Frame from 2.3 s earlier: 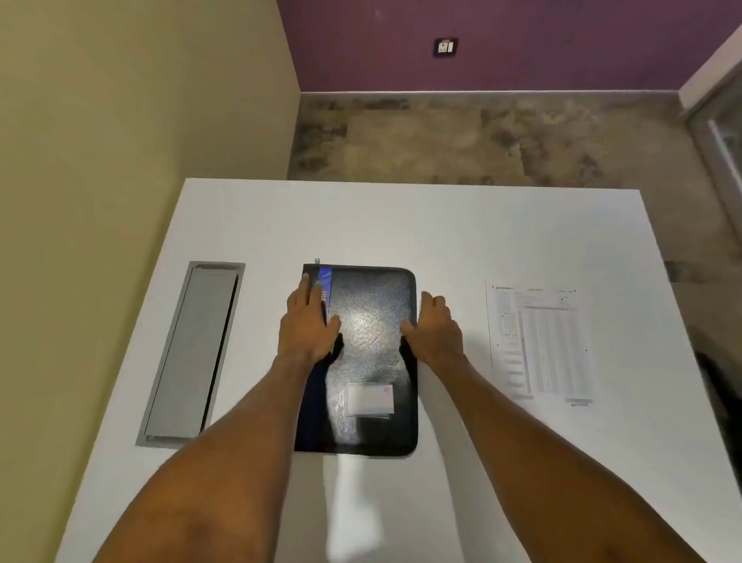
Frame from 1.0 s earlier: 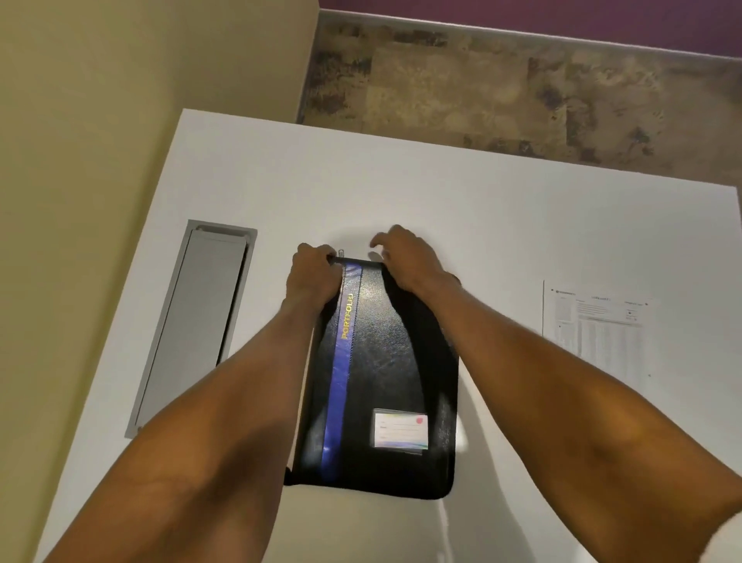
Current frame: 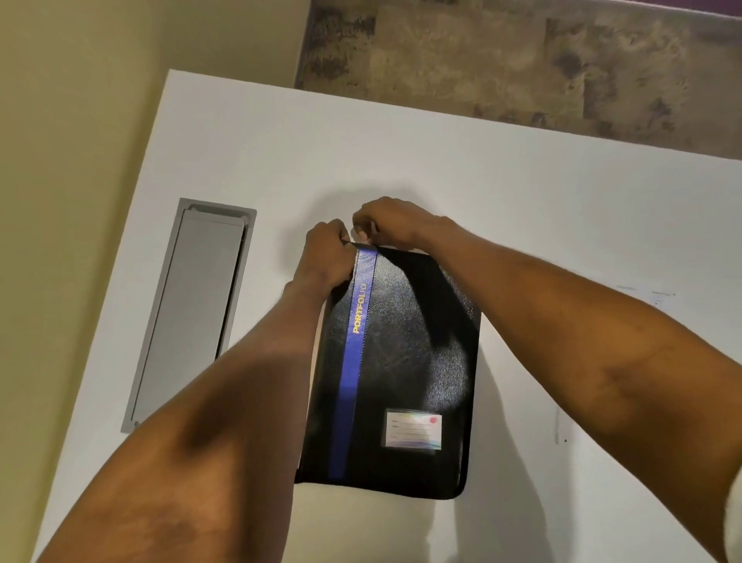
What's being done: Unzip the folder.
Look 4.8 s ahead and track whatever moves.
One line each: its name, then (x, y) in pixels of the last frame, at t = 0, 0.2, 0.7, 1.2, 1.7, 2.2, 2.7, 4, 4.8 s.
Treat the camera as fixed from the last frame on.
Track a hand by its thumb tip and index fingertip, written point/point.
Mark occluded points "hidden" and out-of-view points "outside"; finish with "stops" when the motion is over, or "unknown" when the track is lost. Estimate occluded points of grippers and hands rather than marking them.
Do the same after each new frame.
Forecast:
black zippered portfolio folder: (394, 367) (393, 367) (393, 368) (397, 370) (403, 380) (394, 373) (389, 371) (396, 383) (397, 378)
left hand: (340, 246)/(345, 248) (341, 247)/(344, 248) (340, 251)/(341, 254) (338, 250)/(343, 254) (418, 265)/(408, 247) (488, 313)/(472, 273) (490, 314)/(472, 275) (410, 520)/(437, 438) (425, 524)/(436, 443)
right hand: (379, 240)/(370, 243) (381, 242)/(379, 242) (459, 255)/(463, 260) (495, 301)/(496, 303) (492, 334)/(490, 337) (494, 335)/(492, 339) (476, 396)/(478, 393) (484, 452)/(475, 454) (421, 537)/(419, 534)

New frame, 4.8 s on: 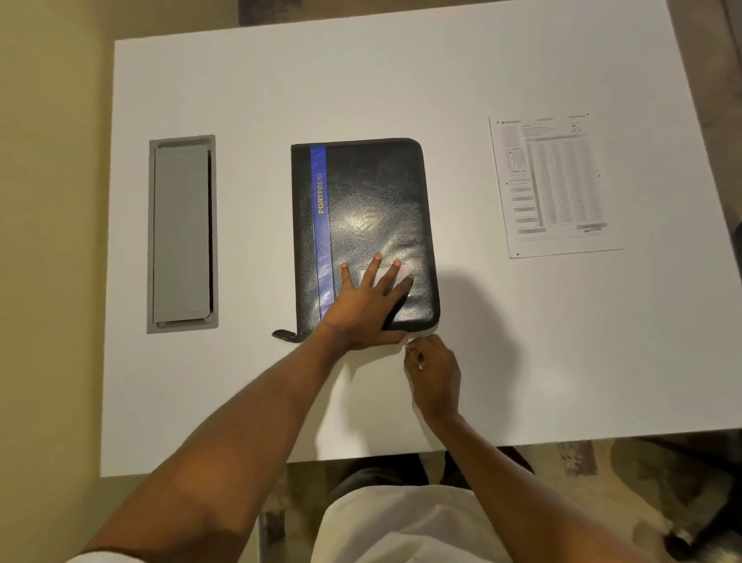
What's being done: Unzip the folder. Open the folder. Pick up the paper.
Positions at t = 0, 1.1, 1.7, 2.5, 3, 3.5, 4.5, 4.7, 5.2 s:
black zippered portfolio folder: (363, 236) (366, 234) (359, 235) (309, 245) (293, 246) (298, 251) stops
left hand: (408, 336)/(406, 276) (403, 335)/(406, 284) (383, 325)/(397, 276) (231, 340)/(241, 336) (209, 338)/(211, 347) (222, 347)/(224, 355) (441, 211)/(420, 196) (510, 193)/(484, 176) (538, 197)/(512, 180)
right hand: (409, 351)/(407, 350) (364, 374)/(366, 371) (452, 297)/(449, 275) (400, 338)/(386, 300) (405, 331)/(385, 293) (412, 330)/(395, 295) (532, 204)/(547, 178) (579, 186)/(597, 166) (608, 176)/(622, 168)

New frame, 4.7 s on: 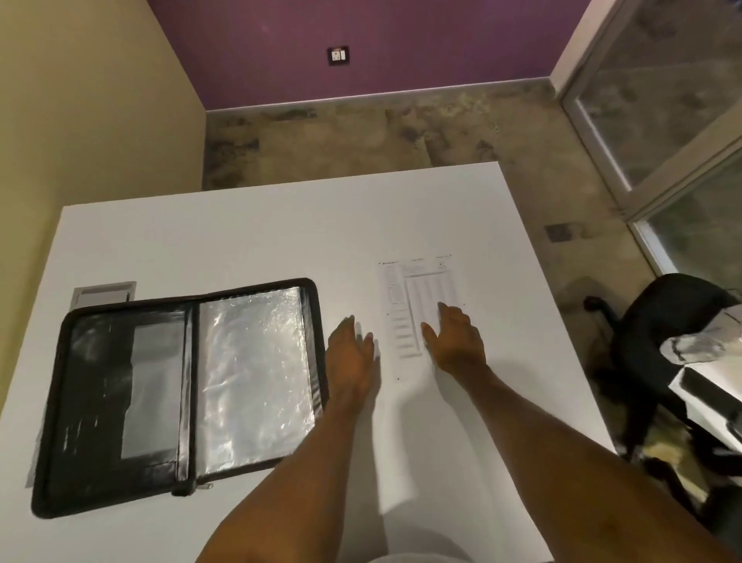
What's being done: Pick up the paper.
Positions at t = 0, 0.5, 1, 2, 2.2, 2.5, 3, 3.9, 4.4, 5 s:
printed white paper: (425, 313) (425, 313) (424, 312) (426, 312) (422, 307) (430, 308) (426, 312) (433, 322) (429, 317) (358, 348)
left hand: (368, 335)/(351, 318) (405, 330)/(386, 314) (400, 313)/(377, 316) (386, 324)/(386, 316) (378, 321)/(377, 313) (383, 317)/(386, 310) (407, 313)/(401, 297) (410, 329)/(403, 313) (408, 331)/(402, 319) (320, 353)/(324, 339)
right hand: (427, 325)/(444, 306) (461, 309)/(476, 299) (461, 314)/(474, 297) (460, 309)/(474, 297) (457, 295)/(456, 292) (458, 301)/(449, 288) (460, 313)/(453, 304) (457, 329)/(459, 318) (454, 323)/(454, 312) (386, 345)/(382, 330)

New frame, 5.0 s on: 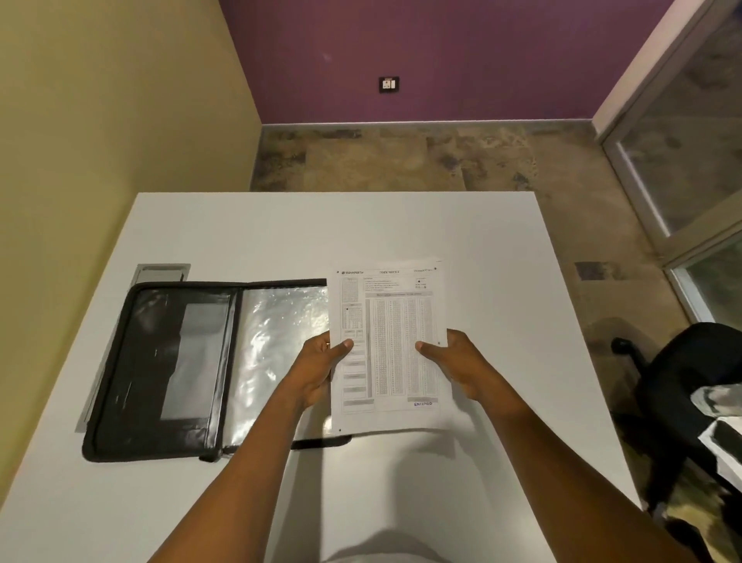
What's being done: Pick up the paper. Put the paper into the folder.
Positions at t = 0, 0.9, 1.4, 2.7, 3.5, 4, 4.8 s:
printed white paper: (388, 345) (318, 319) (332, 300) (274, 196) (267, 225) (270, 241) (281, 254)
left hand: (354, 343)/(358, 332) (247, 296)/(252, 294) (251, 292)/(256, 294) (264, 293)/(265, 291) (266, 297)/(269, 296) (316, 285)/(314, 288) (316, 318)/(318, 298)
right hand: (416, 344)/(413, 330) (345, 315)/(341, 308) (352, 297)/(353, 292) (305, 199)/(305, 190) (291, 221)/(289, 217) (291, 235)/(289, 232) (297, 246)/(298, 244)

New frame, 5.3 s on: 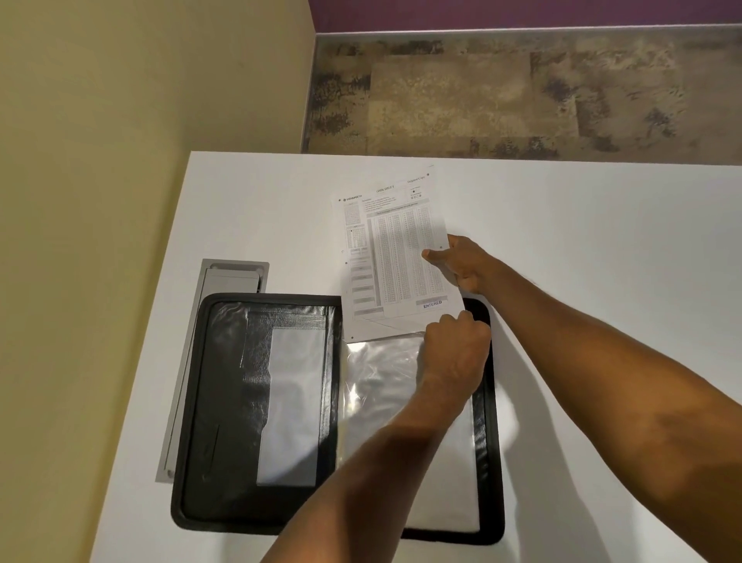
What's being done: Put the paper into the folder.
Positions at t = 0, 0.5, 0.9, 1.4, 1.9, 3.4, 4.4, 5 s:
printed white paper: (399, 259) (400, 262) (403, 271) (404, 294) (406, 302) (411, 394) (406, 422) (413, 433)
left hand: (459, 379)/(466, 361) (461, 334)/(466, 332) (462, 312)/(462, 316) (459, 305)/(460, 310) (460, 308)/(462, 314) (462, 312)/(469, 321) (406, 319)/(410, 309) (383, 321)/(381, 309)
right hand: (423, 259)/(419, 250) (425, 257)/(426, 252) (428, 271)/(428, 265) (450, 291)/(447, 286) (459, 250)/(460, 256) (459, 282)/(449, 306) (462, 322)/(461, 326) (470, 320)/(469, 331)

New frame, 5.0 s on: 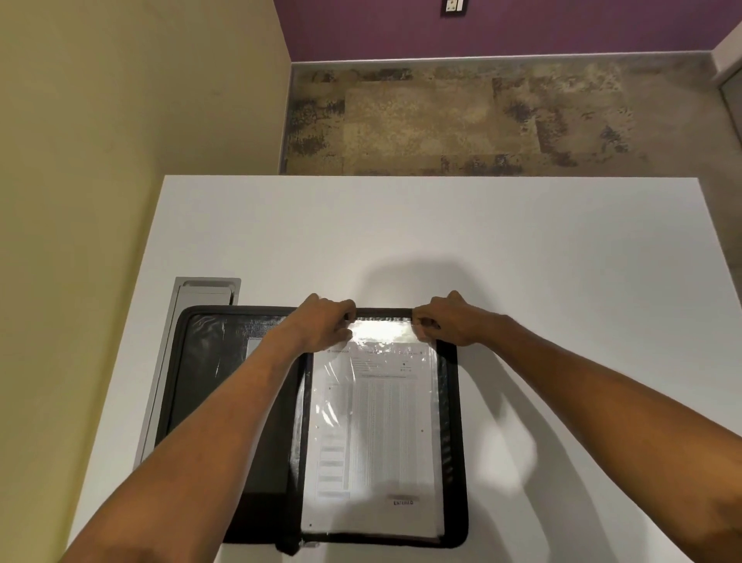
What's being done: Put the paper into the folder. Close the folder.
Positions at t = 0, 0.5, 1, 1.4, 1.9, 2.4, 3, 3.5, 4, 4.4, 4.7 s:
black zippered portfolio folder: (306, 420) (306, 419) (306, 421) (305, 422) (306, 423) (315, 440) (369, 515) (406, 473) (412, 441) stops
left hand: (350, 329)/(348, 318) (353, 317)/(358, 313) (362, 356)/(369, 339) (252, 364)/(238, 338) (185, 386)/(164, 377) (172, 375)/(162, 392) (293, 418)/(284, 430) (413, 499)/(412, 425) (437, 487)/(436, 427) (425, 488)/(428, 434) (378, 530)/(375, 478)
right hand: (430, 324)/(430, 334) (438, 321)/(440, 330) (446, 337)/(444, 326) (423, 430)/(426, 388) (419, 492)/(439, 441) (434, 510)/(456, 457) outside/(326, 487) (459, 522)/(465, 458) (468, 501)/(481, 461) (467, 503)/(489, 455) (460, 560)/(465, 516)

